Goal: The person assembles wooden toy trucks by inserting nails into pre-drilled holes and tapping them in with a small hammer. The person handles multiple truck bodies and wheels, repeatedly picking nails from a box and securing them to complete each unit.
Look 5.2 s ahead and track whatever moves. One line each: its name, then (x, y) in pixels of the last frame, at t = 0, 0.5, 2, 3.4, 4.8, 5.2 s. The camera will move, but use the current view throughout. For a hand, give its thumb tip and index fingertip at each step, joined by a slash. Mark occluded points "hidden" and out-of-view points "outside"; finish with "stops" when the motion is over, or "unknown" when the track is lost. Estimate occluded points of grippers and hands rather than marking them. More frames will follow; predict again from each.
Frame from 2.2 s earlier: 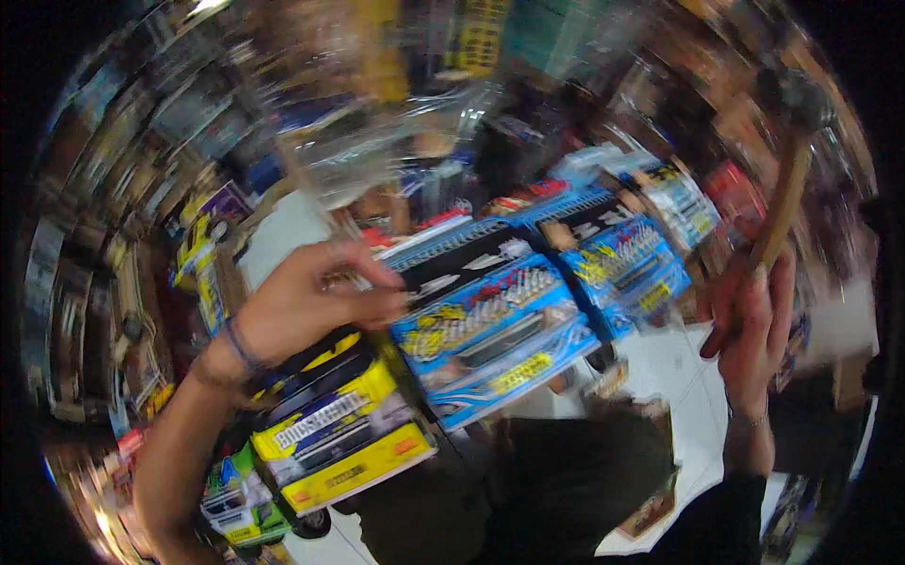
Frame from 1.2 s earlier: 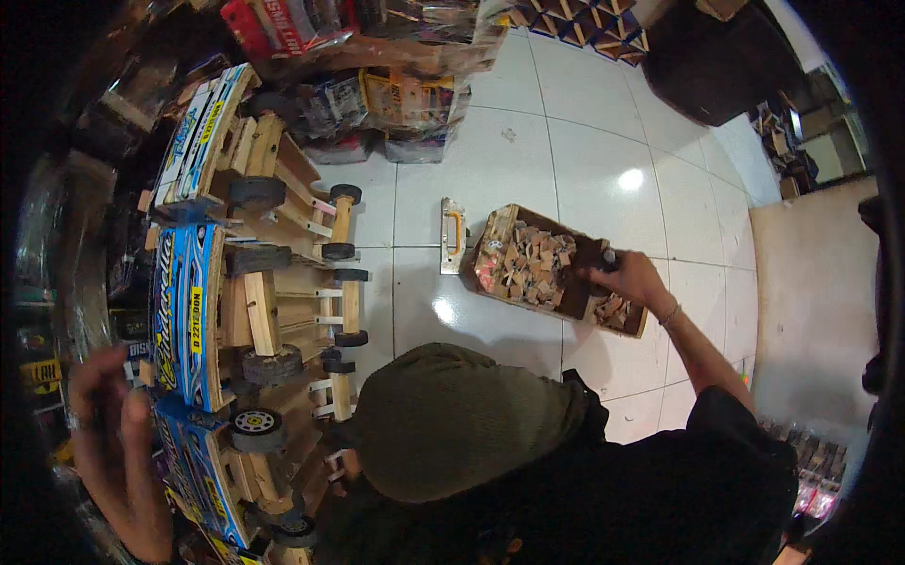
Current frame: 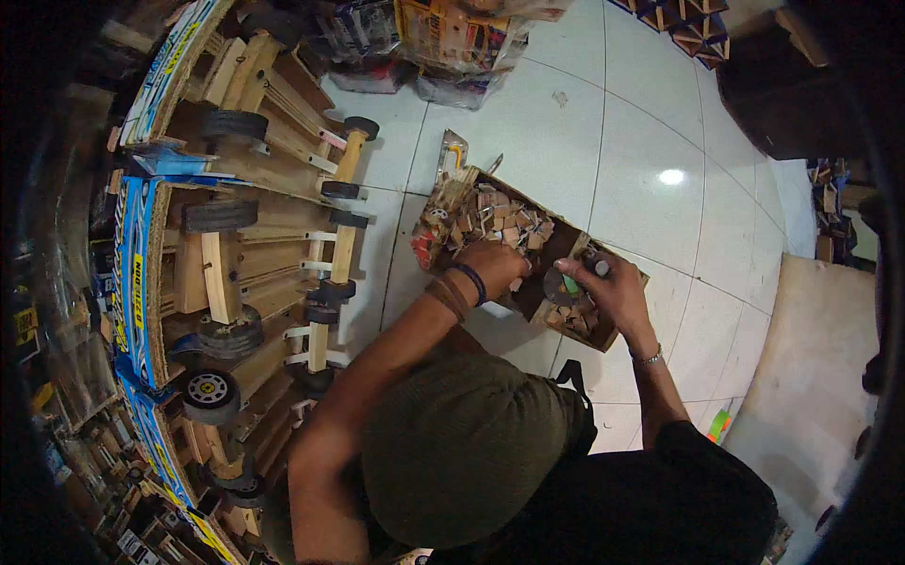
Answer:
small wooden-handled hammer: (600, 268) (612, 277) (576, 266) (614, 25) (284, 168) (201, 196)
small wooden toy side mirror: hidden hidden (534, 247) hidden (132, 321) (132, 323)
left hand: (508, 280)/(511, 278) (502, 301)/(506, 291) (528, 229)/(527, 217) outside (119, 332)/(135, 303) (118, 331)/(135, 303)
right hand: (562, 263)/(582, 270) (571, 274)/(589, 287) (539, 269)/(549, 238) outside (286, 235)/(312, 141) (225, 283)/(220, 157)

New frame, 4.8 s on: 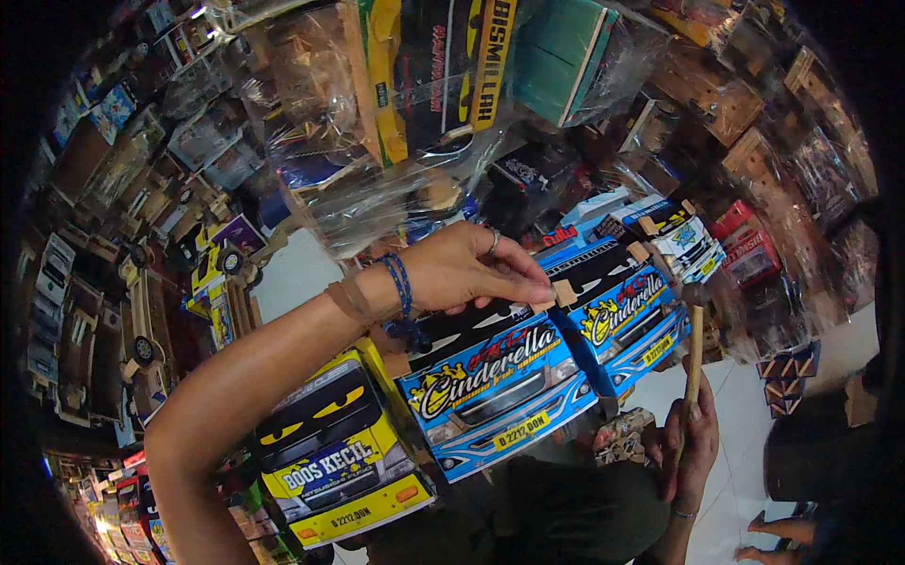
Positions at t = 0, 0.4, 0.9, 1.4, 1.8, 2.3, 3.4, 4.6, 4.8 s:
small wooden-handled hammer: (693, 370) (684, 348) (624, 317) (601, 336) (605, 320) (581, 344) (569, 341) (628, 503) (618, 531)
divided wooden box of small parts: (622, 441) (622, 441) (622, 441) (622, 441) (622, 441) (622, 441) (622, 441) (620, 495) (595, 509)
left hand: (544, 298)/(538, 291) (550, 299)/(540, 292) (542, 303)/(533, 294) (531, 306)/(537, 289) (540, 300)/(541, 287) (531, 293)/(538, 286) (534, 295)/(537, 288) (603, 465)/(610, 460) (567, 489)/(569, 482)
right hand: (699, 401)/(691, 364) (684, 396)/(691, 341) (659, 383)/(650, 316) (643, 397)/(628, 329) (644, 392)/(634, 320) (639, 400)/(622, 336) (635, 390)/(616, 332) (621, 497)/(627, 487) (602, 525)/(611, 510)

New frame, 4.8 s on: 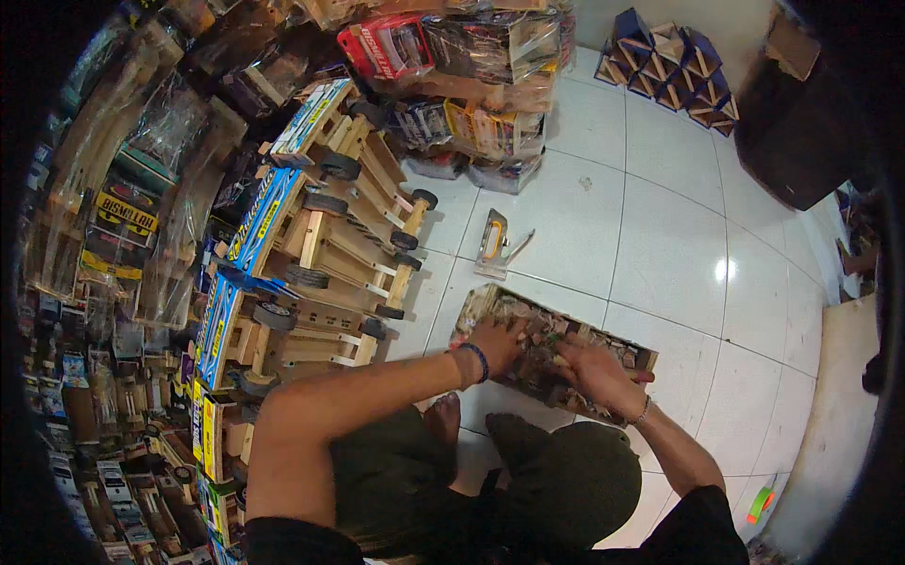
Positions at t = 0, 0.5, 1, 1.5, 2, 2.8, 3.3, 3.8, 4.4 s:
small wooden-handled hammer: (583, 364) (542, 340) (410, 296) (240, 351) (346, 361) (205, 351) (204, 409) (212, 414) (221, 401)
divided wooden box of small parts: (554, 356) (526, 348) (493, 359) stops
small wooden toy side mirror: hidden hidden (294, 321) (145, 443) (195, 442) stops
left hand: (510, 355)/(513, 347) (481, 337)/(473, 331) (322, 324)/(324, 288) (143, 423)/(153, 400) (199, 426)/(206, 416) stops
right hand: (553, 370)/(554, 348) (522, 346)/(522, 326) (369, 320)/(365, 313) (232, 368)/(219, 352) (272, 295)/(289, 261) (228, 381)/(199, 333) (226, 420)/(190, 403) (240, 428)/(200, 411) (250, 417)/(211, 398)

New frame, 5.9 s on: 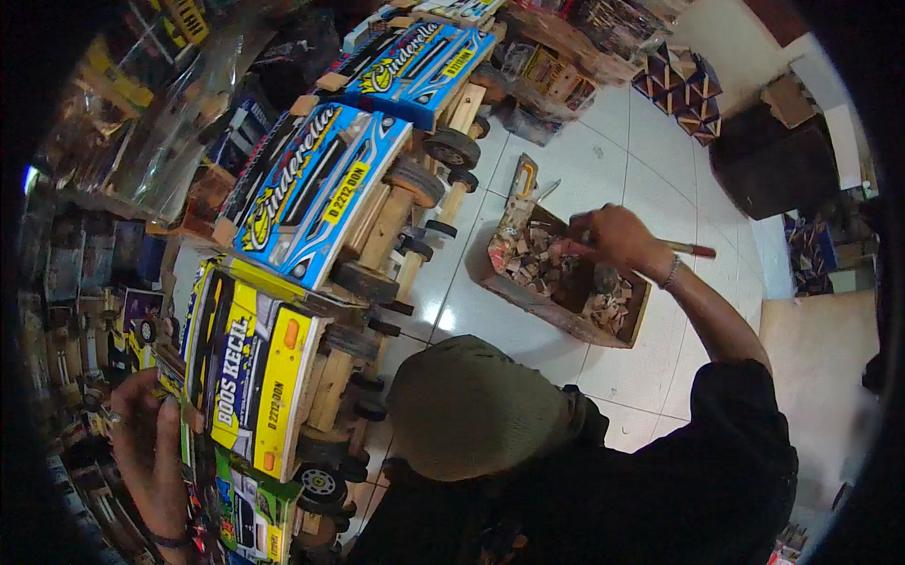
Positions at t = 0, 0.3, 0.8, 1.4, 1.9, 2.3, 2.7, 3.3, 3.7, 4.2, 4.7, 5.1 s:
small wooden-handled hammer: (643, 243) (598, 239) (617, 225) (621, 212) (604, 226) (598, 190) (588, 205) (523, 181) (536, 143) (516, 124) (382, 206) (317, 250)
small wooden toy side mirror: hidden hidden hidden hidden hidden (548, 253) (451, 374) (221, 280) (250, 261) (254, 263) (259, 259) hidden
left hand: (169, 405)/(160, 384) outside/(327, 562) (457, 536)/(445, 529) (441, 410)/(438, 402) (519, 309)/(518, 289) (562, 273)/(540, 253) (451, 401)/(347, 318) (201, 274)/(220, 258) (239, 263)/(256, 247) (240, 261)/(259, 252) (243, 263)/(262, 247) (243, 265)/(260, 244)
right hand: (564, 233)/(574, 226) (555, 289)/(557, 287) (572, 260)/(568, 254) (577, 266)/(572, 254) (570, 281)/(563, 271) (574, 241)/(559, 224) (591, 325)/(494, 237) (536, 11)/(485, 14) (542, 159)/(504, 134) (519, 218)/(496, 161) (467, 241)/(405, 178) (432, 268)/(334, 225)

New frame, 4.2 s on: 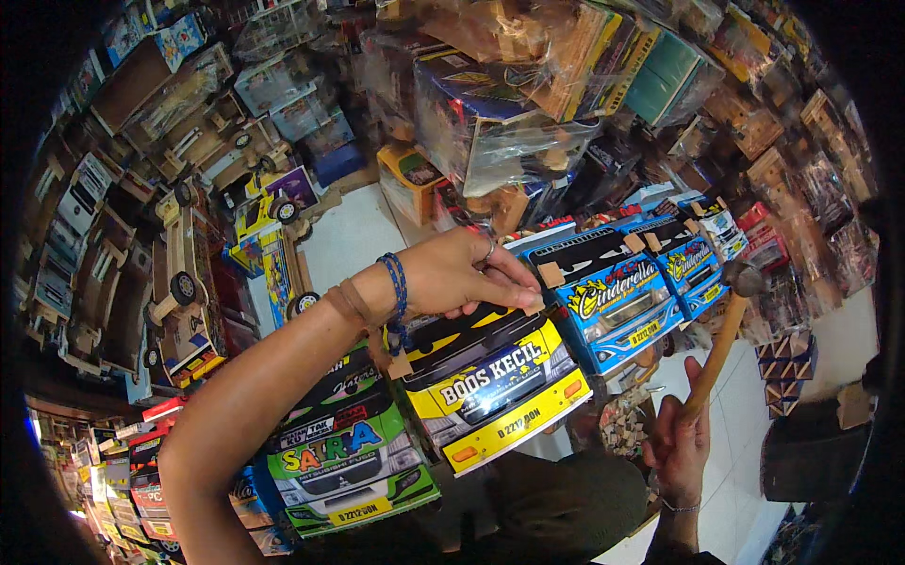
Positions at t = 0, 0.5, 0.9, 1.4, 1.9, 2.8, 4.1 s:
small wooden-handled hammer: (717, 356) (634, 349) (590, 344) (575, 356) (599, 334) hidden (592, 527)
left hand: (541, 301)/(530, 298) (535, 302)/(533, 296) (527, 301)/(530, 292) (534, 301)/(535, 295) (519, 298)/(530, 294) (544, 268)/(530, 262) outside
right hand: (691, 410)/(684, 363) (660, 404)/(663, 347) (640, 406)/(633, 348) (635, 411)/(624, 360) (641, 400)/(624, 348) (800, 319)/(784, 287) (485, 514)/(497, 492)

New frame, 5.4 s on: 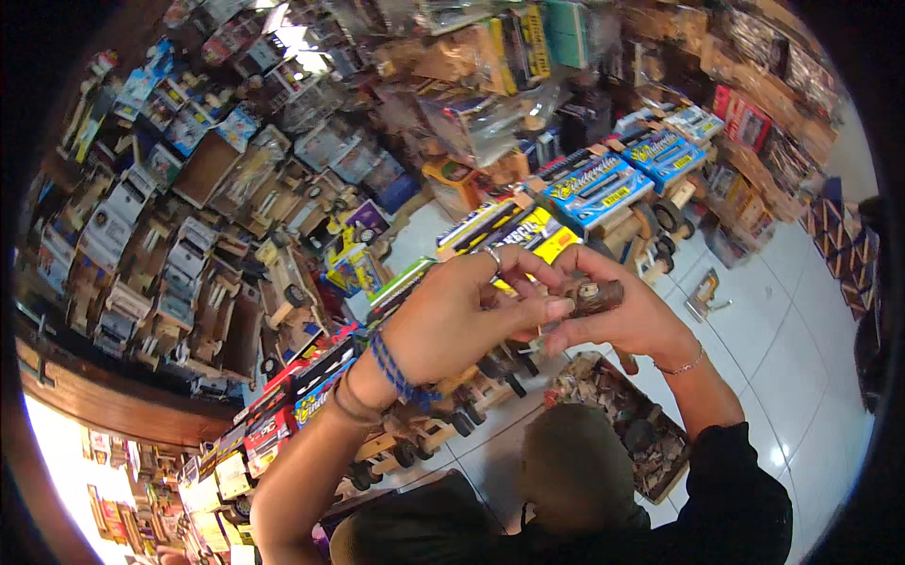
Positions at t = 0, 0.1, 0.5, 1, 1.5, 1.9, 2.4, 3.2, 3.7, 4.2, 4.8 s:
small wooden-handled hammer: (604, 311) (593, 312) (594, 339) (651, 358) (736, 352) (739, 349) (701, 364) (638, 425) (607, 420) (595, 426) (595, 426)
small wooden toy side mirror: (544, 319) (540, 319) (468, 292) (458, 262) (600, 351) (608, 320) (636, 370) (542, 368) (495, 347) (465, 379) (462, 376)
left hand: (552, 312)/(550, 285) (544, 313)/(543, 284) (465, 283)/(475, 264) (455, 254)/(461, 240) (596, 357)/(610, 336) (611, 327)/(620, 301) (617, 380)/(631, 375) (531, 373)/(558, 360) (491, 353)/(512, 344) (446, 373)/(469, 364) (453, 378)/(478, 368)
right hand: (551, 340)/(546, 284) (541, 344)/(538, 287) (634, 217)/(610, 217) (653, 304)/(624, 298) (720, 340)/(710, 330) (709, 351)/(705, 343) (663, 382)/(665, 374) (641, 459)/(656, 437) (631, 427)/(634, 408) (611, 411)/(615, 409) (606, 419)/(614, 406)

